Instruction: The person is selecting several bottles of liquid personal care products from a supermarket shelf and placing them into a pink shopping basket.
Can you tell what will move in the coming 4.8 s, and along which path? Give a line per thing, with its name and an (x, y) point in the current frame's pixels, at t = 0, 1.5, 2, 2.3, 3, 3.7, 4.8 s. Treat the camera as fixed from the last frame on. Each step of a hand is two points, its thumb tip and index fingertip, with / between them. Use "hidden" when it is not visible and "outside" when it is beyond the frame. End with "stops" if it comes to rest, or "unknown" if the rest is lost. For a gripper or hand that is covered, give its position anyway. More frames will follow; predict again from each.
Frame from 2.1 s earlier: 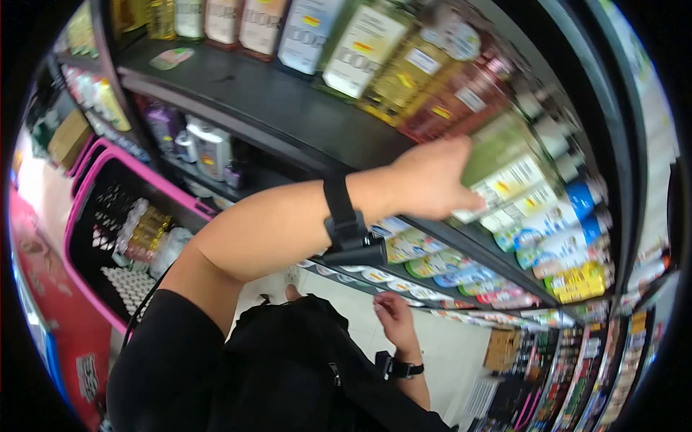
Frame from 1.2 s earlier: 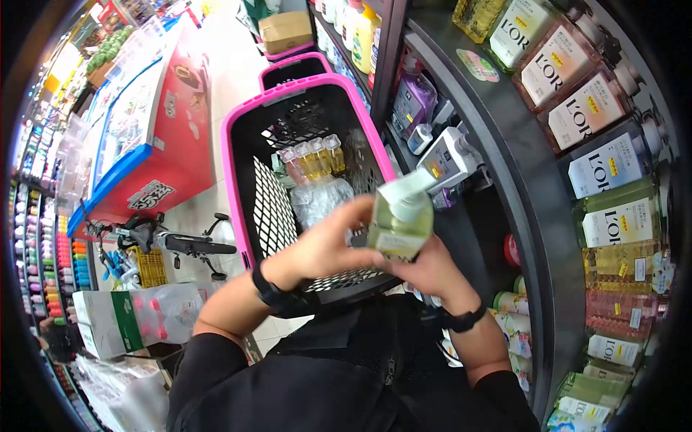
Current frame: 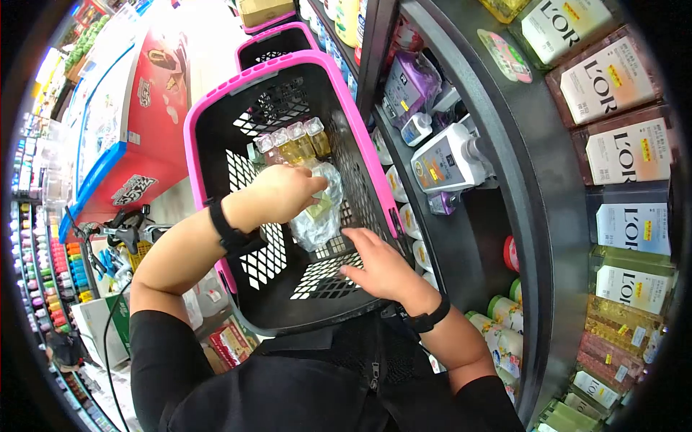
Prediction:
green L'OR pump bottle: (318, 199) (321, 153) (324, 154) (325, 154) hidden hidden hidden
green L'OR pump bottle: (564, 419) (564, 419) (564, 419) (564, 419) (564, 419) (564, 419) outside
left hand: (311, 204)/(313, 190) (334, 158)/(312, 154) (333, 157)/(323, 152) (334, 167)/(324, 167) (339, 181)/(328, 189) (460, 418)/(465, 408) outside
right hand: (346, 268)/(350, 229) (349, 273)/(351, 254) (349, 272)/(352, 258) (350, 272)/(353, 261) (370, 311)/(373, 304) (425, 405)/(430, 402) outside

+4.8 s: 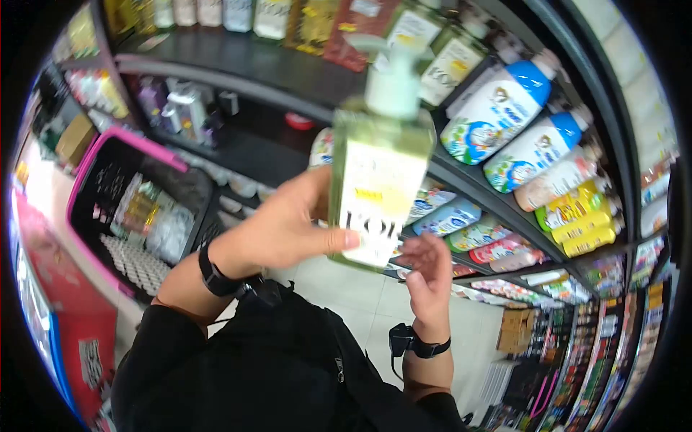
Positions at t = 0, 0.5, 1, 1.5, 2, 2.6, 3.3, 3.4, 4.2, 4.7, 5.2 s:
green L'OR pump bottle: (378, 184) (253, 281) (99, 247) (109, 252) (123, 239) (142, 211) (149, 205) stops
left hand: (362, 239)/(366, 182) (231, 315)/(218, 266) (80, 272)/(85, 237) (88, 257)/(91, 232) (117, 236)/(124, 227) (136, 214)/(145, 207) (139, 200)/(144, 198) (140, 203)/(143, 199) (136, 272)/(143, 251) (219, 291)/(227, 264) (471, 144)/(469, 85)
right hand: (407, 275)/(425, 232) (252, 307)/(267, 241) (95, 271)/(118, 218) (112, 264)/(115, 233) (134, 272)/(139, 247) (148, 282)/(150, 271) (149, 280)/(150, 271) (150, 282)/(151, 272) (234, 318)/(239, 316) (313, 412)/(310, 415) (331, 375)/(329, 379)

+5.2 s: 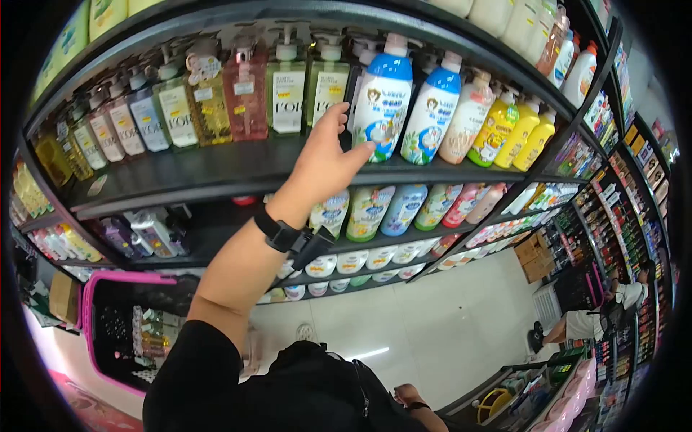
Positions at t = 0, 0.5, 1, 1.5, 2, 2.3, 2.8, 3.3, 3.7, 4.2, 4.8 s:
blue and white pump bottle: (382, 106) (384, 100) (373, 109) (297, 289) (261, 417) outside (148, 401) (154, 345) (160, 347) (161, 344) (156, 342)
left hand: (367, 147)/(344, 105) (393, 122)/(367, 96) (389, 122)/(371, 105) (330, 319)/(299, 282) outside/(240, 419) outside (158, 426)/(137, 404) (97, 374)/(93, 372) (94, 355)/(85, 345) stops
right hand: (392, 389)/(393, 393) (398, 366)/(396, 370) (420, 346)/(419, 349) (397, 324)/(396, 323) outside/(247, 404) outside (127, 412)/(118, 395) (141, 345)/(141, 333) (150, 350)/(151, 340) stops

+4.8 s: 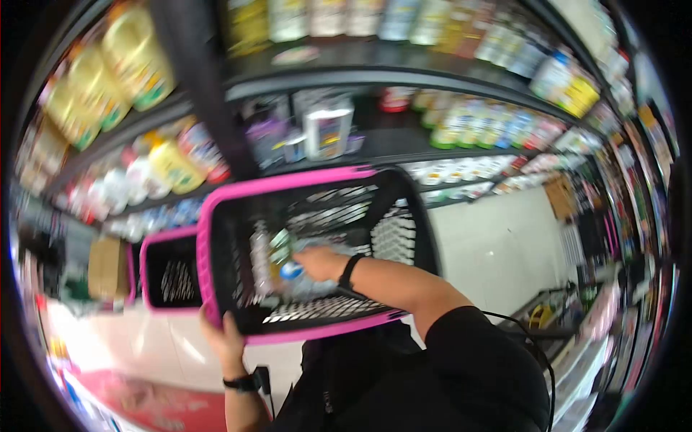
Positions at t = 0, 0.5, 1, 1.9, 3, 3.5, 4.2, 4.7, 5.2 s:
blue and white pump bottle: (552, 76) (552, 76) (552, 76) (551, 72) (554, 215) (516, 296) (330, 294) (297, 296) (290, 294)
left hand: (227, 315)/(206, 303) (359, 282)/(350, 266) (530, 189)/(529, 173) (555, 84)/(539, 64) (560, 230)/(547, 220) (508, 326)/(497, 301) (296, 346)/(285, 343) (280, 321)/(278, 321) (278, 321)/(277, 321)
right hand: (309, 270)/(301, 261) (482, 231)/(483, 221) (490, 337)/(490, 337) (520, 266)/(520, 268) (568, 186)/(560, 169) (550, 278)/(541, 260) (343, 294)/(337, 275) (306, 298)/(298, 289) (288, 291)/(284, 288)

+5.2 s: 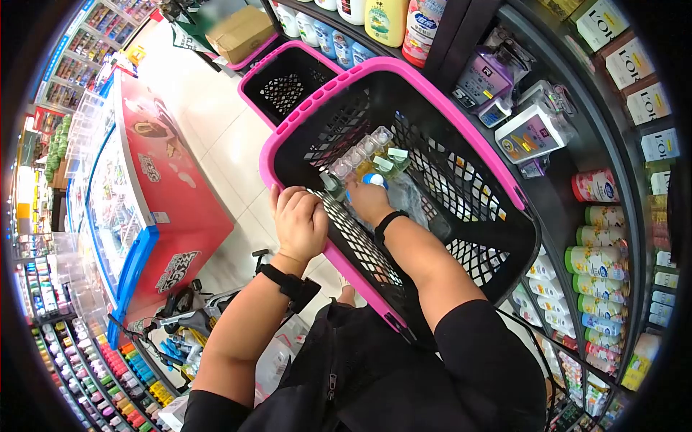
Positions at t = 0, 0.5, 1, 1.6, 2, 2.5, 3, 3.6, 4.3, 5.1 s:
left hand: (320, 205)/(320, 204) (320, 206)/(320, 204) (320, 205)/(321, 204) (320, 204)/(320, 203) (317, 198)/(316, 195) (344, 229)/(342, 222) (602, 373)/(607, 371) (624, 351)/(627, 349) (630, 357)/(633, 354) unknown
right hand: (354, 194)/(355, 188) (375, 193)/(378, 173) (362, 180)/(380, 176) (357, 181)/(387, 174) (506, 262)/(513, 240) (449, 366)/(446, 368) (489, 369)/(486, 369) (500, 362)/(496, 361) unknown

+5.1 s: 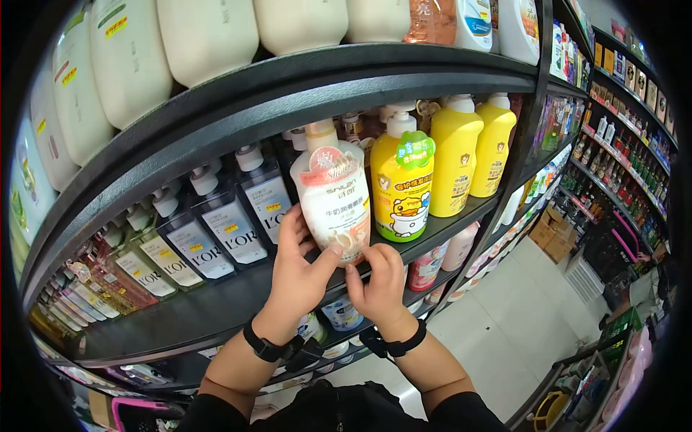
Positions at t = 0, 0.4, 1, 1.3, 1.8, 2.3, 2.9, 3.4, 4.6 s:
white and peach shower gel bottle: (333, 199) (331, 198) (330, 197) (332, 194) (327, 293) (349, 335) (326, 346) (241, 385) outside
left hand: (338, 248)/(305, 205) (340, 253)/(312, 213) (339, 251)/(311, 215) (359, 226)/(327, 196) (325, 344)/(323, 278) (339, 397)/(328, 324) (313, 398)/(312, 332) outside/(224, 370) outside
right hand: (351, 267)/(365, 248) (349, 268)/(362, 248) (350, 268)/(363, 248) (350, 267)/(373, 232) (383, 345)/(390, 265) (354, 372)/(357, 293) (349, 373)/(327, 302) (233, 411)/(227, 349) outside

